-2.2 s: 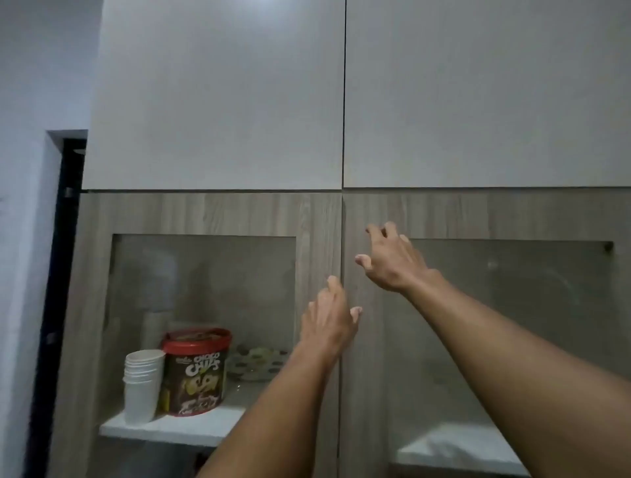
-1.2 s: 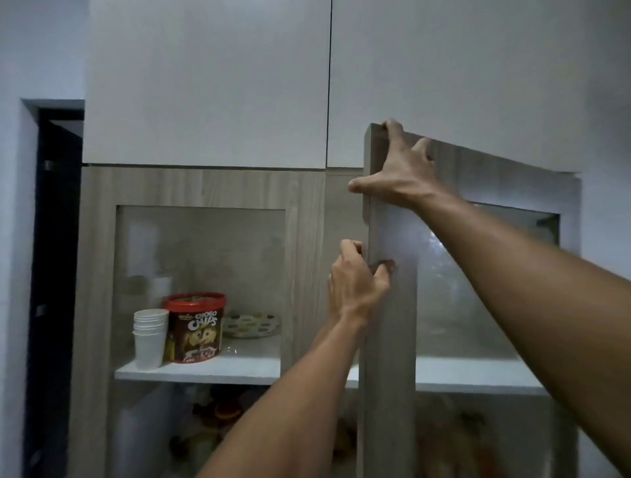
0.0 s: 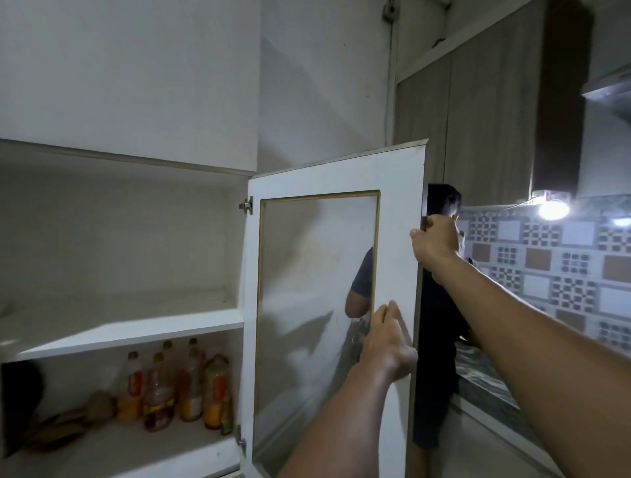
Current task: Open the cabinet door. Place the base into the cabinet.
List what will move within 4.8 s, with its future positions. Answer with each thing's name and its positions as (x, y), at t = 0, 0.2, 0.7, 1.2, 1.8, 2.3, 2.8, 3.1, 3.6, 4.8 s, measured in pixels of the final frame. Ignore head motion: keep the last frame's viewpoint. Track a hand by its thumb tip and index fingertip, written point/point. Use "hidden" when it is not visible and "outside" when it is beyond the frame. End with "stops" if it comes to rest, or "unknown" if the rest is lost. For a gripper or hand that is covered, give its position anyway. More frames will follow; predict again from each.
round black kettle base: hidden hidden outside outside outside outside outside outside outside (100, 309)
left hand: (405, 350)/(391, 298) (389, 345)/(388, 301) (94, 355)/(74, 314) outside outside outside outside outside outside (2, 369)/outside
right hand: (417, 231)/(416, 228) (419, 238)/(430, 213) (137, 322)/(152, 295) outside outside outside outside outside outside (67, 339)/(108, 299)

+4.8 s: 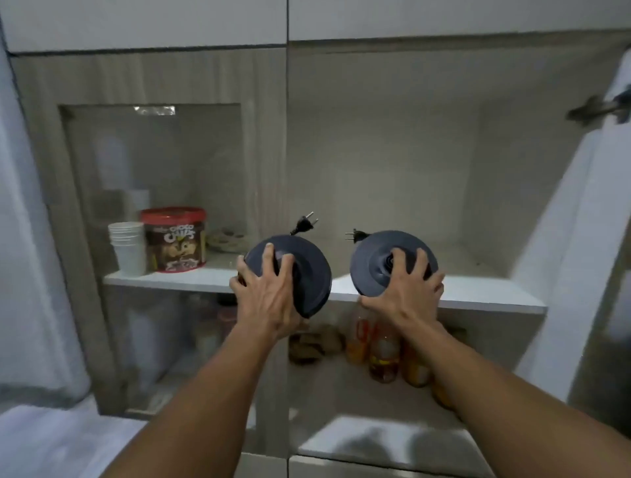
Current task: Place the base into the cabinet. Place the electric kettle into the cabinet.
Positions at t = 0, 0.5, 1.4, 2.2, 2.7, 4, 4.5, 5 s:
round black kettle base: (288, 275) (375, 257) (391, 260) stops
round black kettle base: (393, 265) (450, 259) (435, 259) hidden hidden (439, 267) stops
steel electric kettle: hidden hidden hidden hidden hidden (412, 229) (379, 219) (385, 221)
steel electric kettle: outside outside outside outside outside (520, 237) (447, 223) (437, 227)
left hand: (312, 319)/(290, 257) (392, 282)/(371, 239) (383, 275)/(355, 259) unknown
right hand: (360, 296)/(396, 252) (421, 276)/(454, 250) (400, 269)/(422, 252) outside outside (530, 208)/(531, 216) (451, 206)/(453, 212) (440, 215)/(441, 217)

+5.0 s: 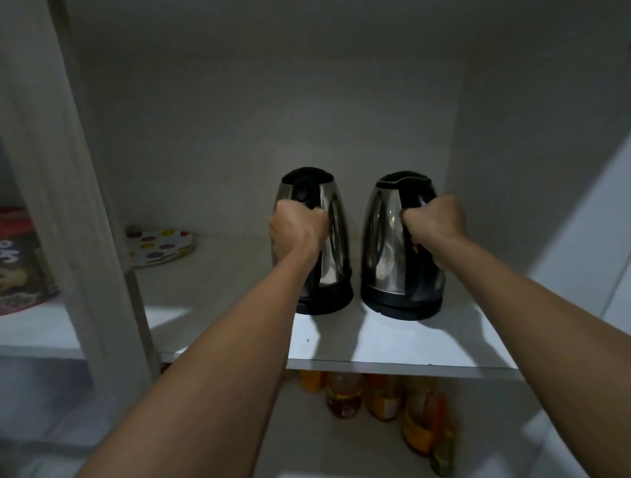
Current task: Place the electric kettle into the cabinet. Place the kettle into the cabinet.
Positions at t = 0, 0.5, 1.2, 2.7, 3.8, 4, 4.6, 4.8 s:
round black kettle base: (323, 306) (323, 306) (331, 288) (323, 257) stops
round black kettle base: (400, 310) (400, 310) (387, 291) (387, 258) stops
steel electric kettle: (311, 237) (317, 244) (318, 229) (330, 209) stops
steel electric kettle: (402, 241) (415, 248) (407, 236) (393, 214) stops
left hand: (310, 212)/(313, 220) (314, 219)/(314, 219) (326, 271)/(315, 262) (244, 341)/(220, 322) unknown
right hand: (408, 219)/(409, 222) (422, 222)/(431, 232) (386, 274)/(411, 277) (326, 325)/(344, 308) unknown

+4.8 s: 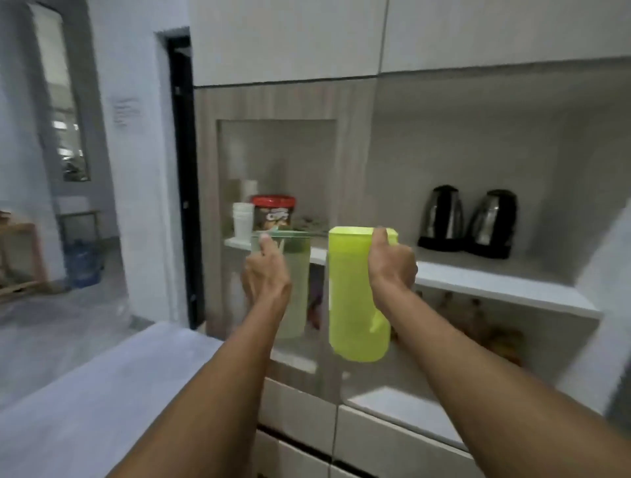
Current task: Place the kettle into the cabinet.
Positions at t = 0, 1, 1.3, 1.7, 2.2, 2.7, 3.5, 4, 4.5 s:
lime yellow plastic pitcher: (361, 293) (413, 219) (403, 210) (399, 208) stops
clear pitcher with green lid: (283, 284) (377, 223) (374, 215) (373, 210) stops
left hand: (261, 233)/(281, 259) (370, 210)/(368, 214) (369, 203)/(363, 197) (374, 196)/(365, 194) (387, 206)/(379, 211) (250, 242)/(244, 256) outside outside unknown
right hand: (382, 227)/(376, 251) (426, 189)/(420, 206) (408, 184)/(405, 198) (411, 182)/(407, 194) (417, 201)/(429, 207) (299, 239)/(306, 246) outside outside outside

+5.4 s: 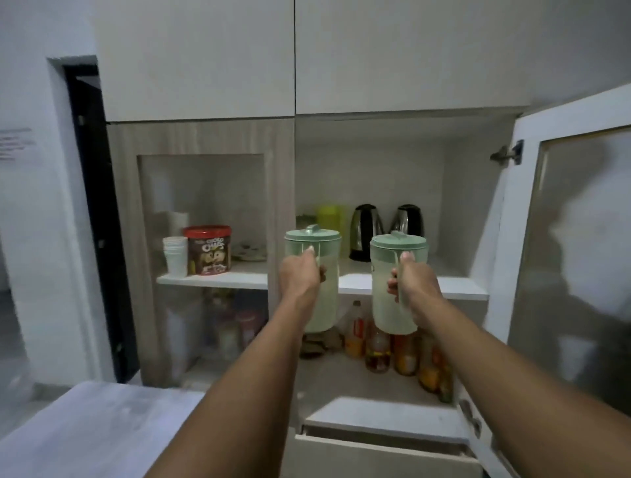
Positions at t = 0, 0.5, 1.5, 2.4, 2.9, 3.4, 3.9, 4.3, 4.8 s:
clear pitcher with green lid: (313, 279) (322, 250) (302, 237) stops
clear pitcher with green lid: (398, 283) (374, 252) (324, 238) stops
left hand: (309, 247)/(321, 260) (324, 232)/(330, 242) (307, 220)/(303, 235) (302, 251)/(298, 265) (110, 341)/(106, 362) outside outside outside outside
right hand: (406, 252)/(389, 272) (382, 233)/(372, 245) (330, 223)/(325, 235) (338, 254)/(337, 270) (195, 328)/(199, 352) outside outside outside outside

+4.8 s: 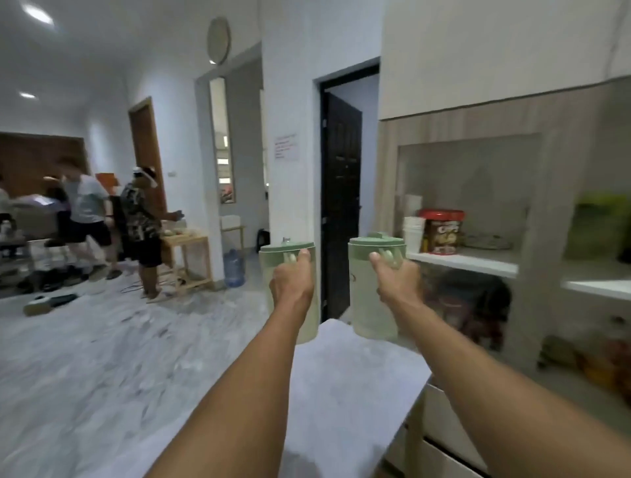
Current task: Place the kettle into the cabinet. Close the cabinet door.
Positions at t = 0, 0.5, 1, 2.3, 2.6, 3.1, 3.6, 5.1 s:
clear pitcher with green lid: (290, 291) outside outside outside outside stops
clear pitcher with green lid: (376, 286) outside outside outside stops
left hand: (303, 246)/(308, 271) outside outside outside outside outside outside outside
right hand: (369, 252)/(374, 268) outside outside outside outside outside outside outside

